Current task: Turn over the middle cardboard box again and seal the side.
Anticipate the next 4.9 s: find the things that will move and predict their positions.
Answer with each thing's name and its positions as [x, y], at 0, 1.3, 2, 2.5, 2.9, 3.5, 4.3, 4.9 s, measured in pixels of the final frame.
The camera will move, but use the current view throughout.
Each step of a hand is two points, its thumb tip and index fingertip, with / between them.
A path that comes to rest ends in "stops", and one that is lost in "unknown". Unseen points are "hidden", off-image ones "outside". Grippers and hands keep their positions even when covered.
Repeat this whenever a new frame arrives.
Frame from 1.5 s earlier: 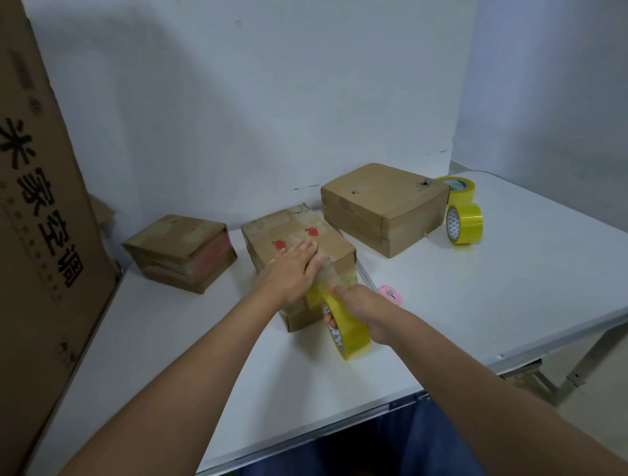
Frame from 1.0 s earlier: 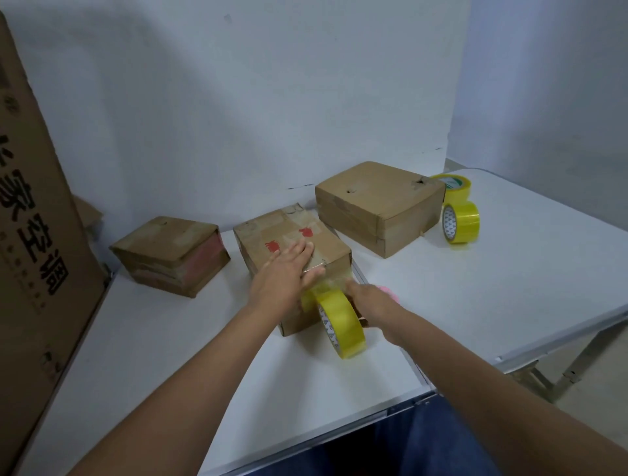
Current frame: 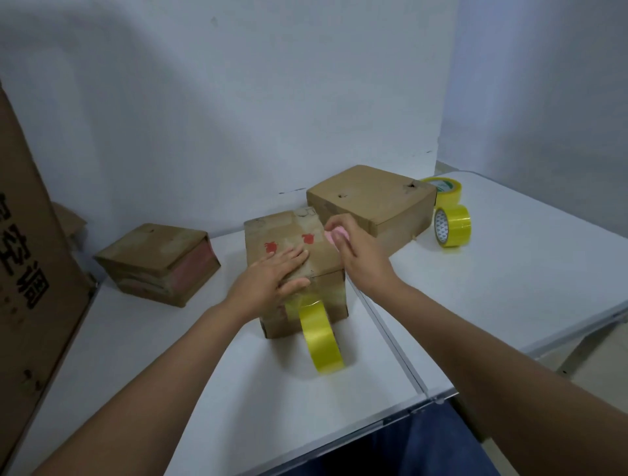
yellow tape roll: [321, 337] [299, 347] [297, 361] [295, 364] [295, 363] [295, 365] [287, 375] [205, 314]
small pink box cutter: [338, 236] [307, 242] [310, 240] [315, 268] [300, 291] [319, 260] [302, 244] [298, 246]
left hand: [310, 280]/[306, 249] [306, 308]/[305, 312] [306, 314]/[309, 318] [305, 314]/[308, 320] [305, 313]/[309, 319] [305, 316]/[305, 322] [299, 326]/[293, 328] [180, 349]/[176, 349]
right hand: [336, 232]/[327, 230] [291, 276]/[300, 258] [294, 269]/[302, 257] [309, 268]/[312, 264] [293, 289]/[297, 286] [317, 259]/[318, 257] [290, 271]/[292, 248] [290, 269]/[293, 247]

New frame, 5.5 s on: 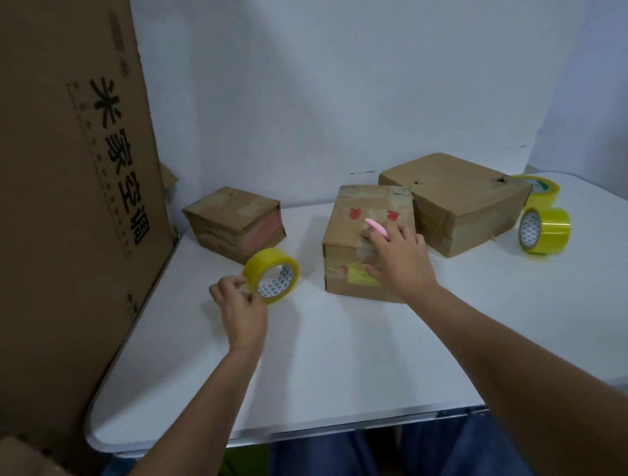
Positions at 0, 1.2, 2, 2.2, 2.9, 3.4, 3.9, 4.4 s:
cardboard box with red logos: [369, 242] [369, 242] [371, 251] [380, 242] [364, 241] [372, 256] [387, 258] [388, 251]
small pink box cutter: [377, 228] [453, 249] [446, 225] [444, 218] [437, 206] hidden hidden hidden
left hand: [253, 294]/[245, 281] [379, 257]/[382, 217] [369, 229]/[353, 226] [371, 256]/[359, 230] [341, 208]/[337, 210] [355, 277]/[325, 217] [374, 268]/[362, 233] [380, 256]/[366, 225]
right hand: [362, 262]/[366, 231] [439, 253]/[434, 243] [393, 223]/[397, 227] [380, 216]/[406, 217] [413, 203]/[399, 214] [465, 303]/[446, 289] [388, 241]/[411, 226] [386, 224]/[405, 218]

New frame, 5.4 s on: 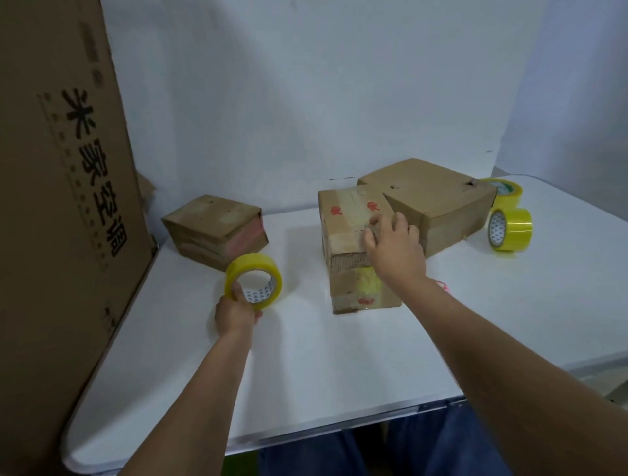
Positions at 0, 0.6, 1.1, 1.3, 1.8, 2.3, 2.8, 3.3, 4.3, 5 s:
cardboard box with red logos: [359, 249] [359, 249] [359, 249] [359, 249] [359, 249] [365, 253] [356, 267] [341, 274] stops
yellow tape roll: [253, 282] [312, 252] [366, 245] [381, 237] [411, 228] [405, 198] [395, 206] [377, 213] [396, 218] [356, 221]
left hand: [231, 280]/[245, 300] [293, 241]/[296, 229] [348, 236]/[356, 185] [342, 219]/[380, 176] [329, 211]/[384, 197] [331, 193]/[332, 185] [331, 226]/[311, 214] [336, 164]/[341, 190] [283, 179]/[278, 194] [279, 201]/[271, 213]
right hand: [371, 229]/[376, 220] [364, 217]/[375, 206] [355, 188]/[342, 210] [354, 188]/[351, 203] [371, 190]/[378, 197] [387, 162]/[385, 167] [375, 171]/[373, 171] [352, 176]/[353, 179] [359, 163]/[367, 178] [322, 184]/[327, 192]

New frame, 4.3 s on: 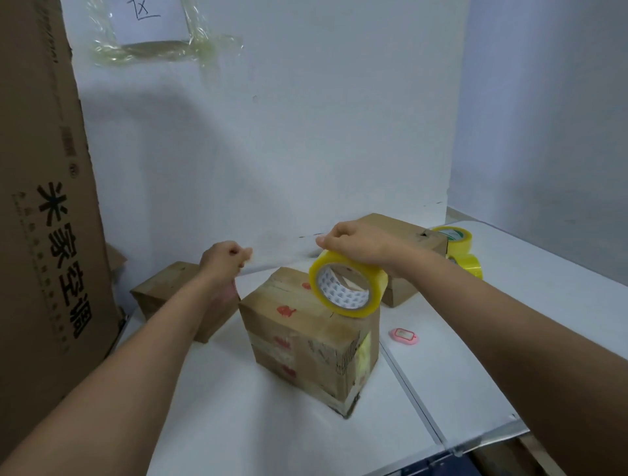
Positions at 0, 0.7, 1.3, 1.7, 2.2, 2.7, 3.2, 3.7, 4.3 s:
cardboard box with red logos: [311, 337] [311, 337] [311, 337] [311, 337] [311, 337] [311, 337] [311, 337] [311, 332] [312, 306]
yellow tape roll: [347, 283] [320, 287] [316, 289] [315, 290] [316, 291] [316, 290] [317, 289] [308, 277] [300, 256]
left hand: [251, 247]/[246, 261] [249, 265]/[242, 277] [255, 275]/[246, 285] [254, 298]/[263, 301] [262, 323]/[271, 321] [263, 278]/[274, 298] [262, 280]/[254, 277] [338, 353]/[283, 299] [306, 317]/[288, 273]
right hand: [313, 234]/[323, 244] [285, 251]/[290, 257] [283, 256]/[295, 264] [284, 258]/[294, 264] [286, 260]/[296, 263] [287, 259]/[296, 264] [291, 256]/[298, 263] [298, 253]/[312, 267] [299, 260]/[297, 278]

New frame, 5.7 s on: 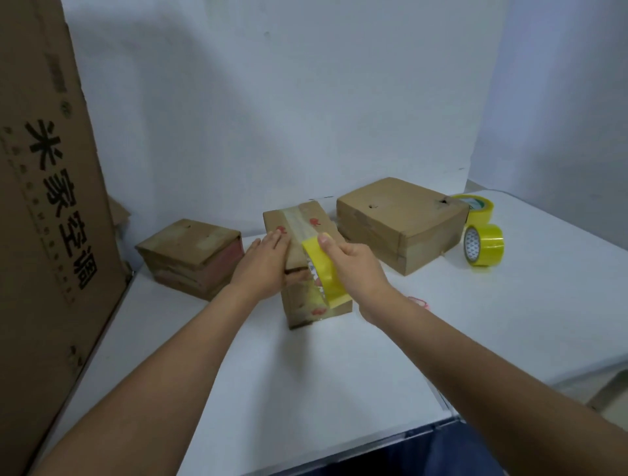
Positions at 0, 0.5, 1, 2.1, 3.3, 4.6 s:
cardboard box with red logos: [307, 262] [307, 262] [307, 262] [307, 262] [307, 262] [312, 285]
yellow tape roll: [327, 271] [326, 299] [332, 300] [342, 314] [338, 310] [284, 199]
left hand: [310, 271]/[287, 230] [307, 271]/[286, 229] [310, 268]/[286, 228] [283, 231]/[279, 219] [318, 252]/[316, 228] [269, 213]/[273, 217]
right hand: [315, 231]/[322, 269] [318, 262]/[320, 295] [321, 261]/[327, 296] [317, 250]/[340, 261] [313, 255]/[330, 277] [296, 193]/[287, 201]

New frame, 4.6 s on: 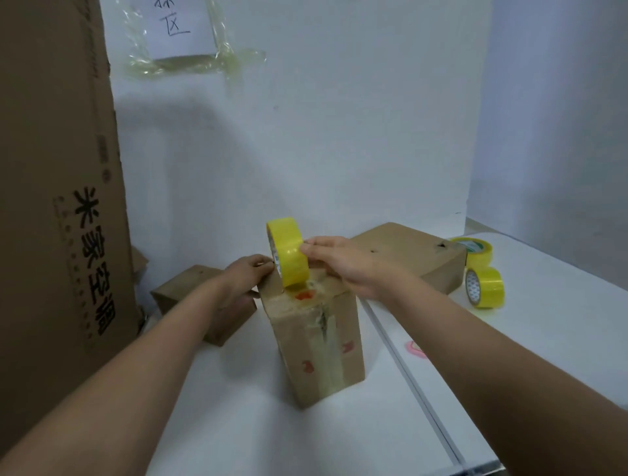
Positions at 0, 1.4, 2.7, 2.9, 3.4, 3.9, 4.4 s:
cardboard box with red logos: [314, 332] [311, 312] [310, 308] [310, 309] [304, 305] stops
yellow tape roll: [287, 252] [320, 289] [328, 334] [332, 343] [348, 335] stops
left hand: [274, 263]/[278, 266] [305, 292]/[292, 274] [314, 297]/[287, 265] [311, 312]/[284, 263] [292, 258]/[290, 249] [315, 283]/[312, 260] [310, 306]/[303, 272]
right hand: [298, 247]/[290, 254] [308, 248]/[314, 279] [327, 302]/[346, 332] [332, 311]/[346, 334] [327, 287]/[337, 302] [324, 285]/[334, 298] [327, 287]/[337, 304]

